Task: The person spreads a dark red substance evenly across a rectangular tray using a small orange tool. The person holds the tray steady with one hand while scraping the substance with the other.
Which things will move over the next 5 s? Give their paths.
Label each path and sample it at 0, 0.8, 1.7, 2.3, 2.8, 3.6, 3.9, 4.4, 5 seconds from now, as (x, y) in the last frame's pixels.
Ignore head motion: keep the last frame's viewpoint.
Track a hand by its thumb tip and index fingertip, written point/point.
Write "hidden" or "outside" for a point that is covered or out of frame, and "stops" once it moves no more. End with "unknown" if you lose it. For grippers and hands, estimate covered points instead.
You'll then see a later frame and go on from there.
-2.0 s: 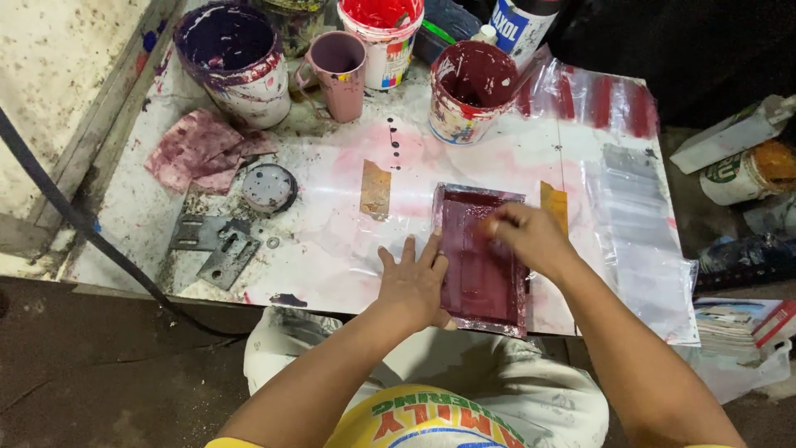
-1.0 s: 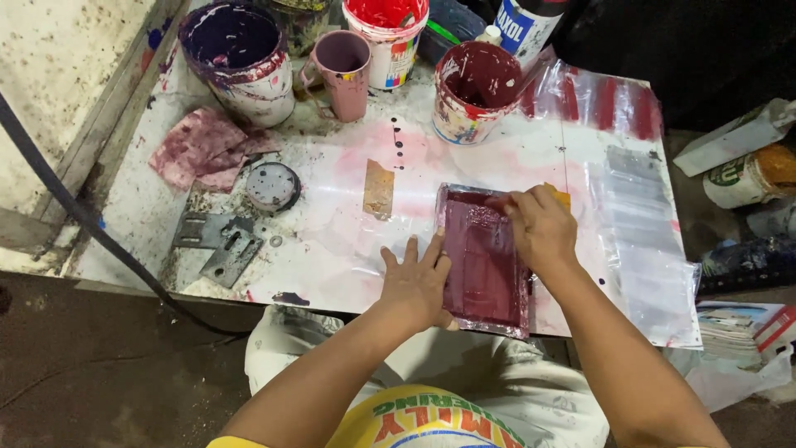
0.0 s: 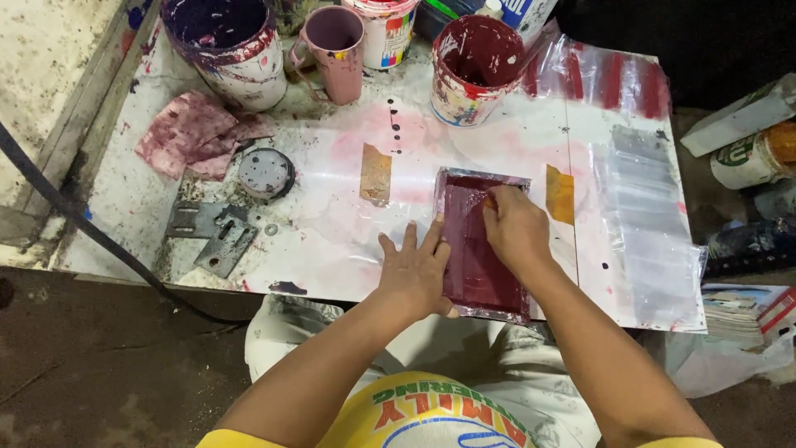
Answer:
small orange squeegee: (490, 200) (489, 298) (476, 230) (499, 210) (488, 271) (495, 218) (504, 281) (497, 224) (482, 197)
right hand: (489, 208)/(491, 199) (489, 297)/(490, 300) (474, 232)/(477, 233) (500, 214)/(501, 206) (493, 275)/(493, 275) (501, 216)/(504, 207) (500, 284)/(499, 276) (498, 226)/(500, 218) (483, 194)/(485, 192)

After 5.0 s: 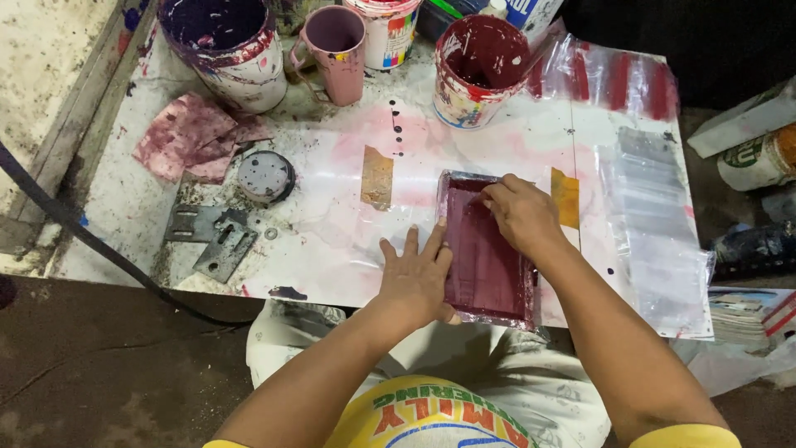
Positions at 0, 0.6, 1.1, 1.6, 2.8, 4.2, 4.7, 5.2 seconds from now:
small orange squeegee: (485, 199) (486, 312) (500, 203) (495, 310) (501, 319) stops
left hand: (451, 317)/(445, 254) (458, 323)/(446, 254) (451, 320)/(445, 254) (458, 322)/(444, 259) (462, 280)/(442, 256) (422, 246)/(415, 231) (417, 241)/(410, 227) (421, 240)/(412, 225)
right hand: (486, 197)/(489, 194) (488, 313)/(482, 303) (500, 206)/(500, 200) (492, 313)/(491, 302) (528, 336)/(532, 309) (608, 265)/(590, 219) (609, 269)/(597, 220) (603, 270)/(595, 220)

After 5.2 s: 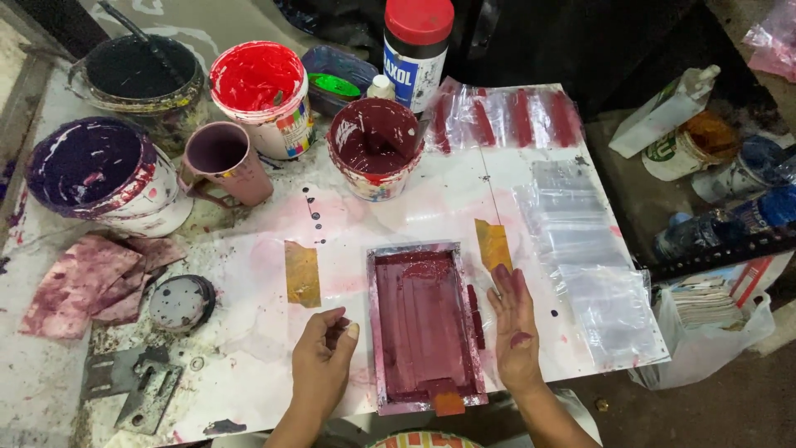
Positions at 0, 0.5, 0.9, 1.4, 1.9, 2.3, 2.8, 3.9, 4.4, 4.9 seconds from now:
rectangular tray-like screen frame coated in dark red ink: (424, 326) (424, 326) (424, 324) (424, 323) (425, 324) (425, 324) (426, 325) (355, 334) (366, 338) (364, 336)
left hand: (352, 330)/(343, 312) (381, 333)/(363, 347) (386, 335)/(366, 349) (390, 337)/(367, 353) (388, 334)/(371, 344) (385, 332)/(371, 350) (382, 331)/(369, 349) (309, 345)/(298, 362) (320, 346)/(311, 359) (318, 342)/(309, 354)
right hand: (528, 334)/(517, 271) (520, 331)/(511, 269) (515, 330)/(509, 269) (514, 331)/(509, 268) (513, 329)/(509, 269) (510, 332)/(508, 268) (509, 332)/(510, 268) (503, 333)/(508, 300) (439, 413)/(431, 392) (427, 420)/(427, 391)

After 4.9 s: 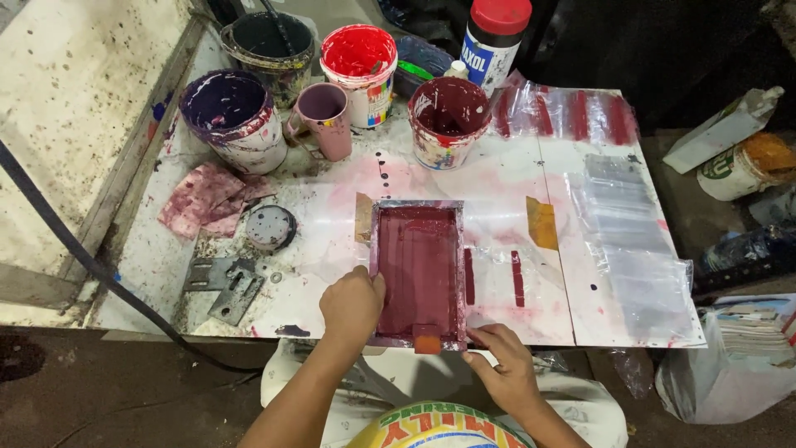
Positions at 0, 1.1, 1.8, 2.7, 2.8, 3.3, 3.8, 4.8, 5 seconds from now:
left hand: (376, 277)/(365, 288) (381, 287)/(372, 296) (377, 289)/(372, 295) stops

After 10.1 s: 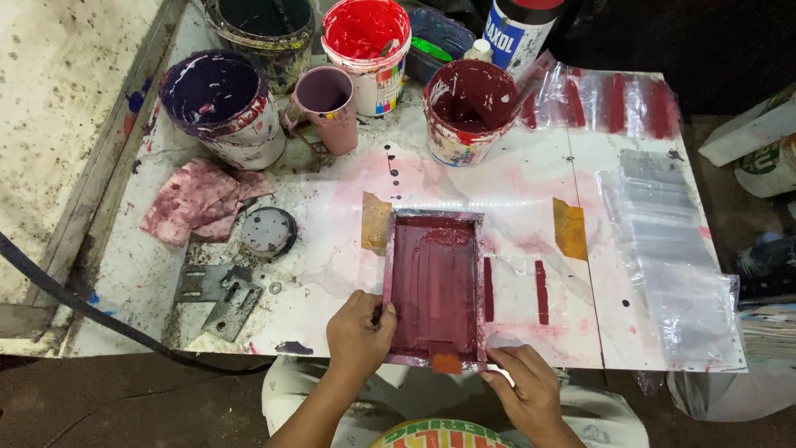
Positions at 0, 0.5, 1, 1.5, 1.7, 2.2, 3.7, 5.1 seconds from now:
left hand: (386, 307)/(383, 309) (387, 305)/(382, 309) (387, 306)/(382, 309) (387, 306)/(384, 309) (388, 306)/(382, 311) (389, 307)/(382, 313) (409, 348)/(390, 288) (405, 370)/(393, 285)
right hand: (486, 370)/(489, 348) (485, 370)/(490, 346) (485, 370)/(490, 348) (485, 369)/(489, 347) (485, 369)/(488, 347) (486, 369)/(488, 347) (471, 355)/(478, 345) (467, 357)/(475, 340)

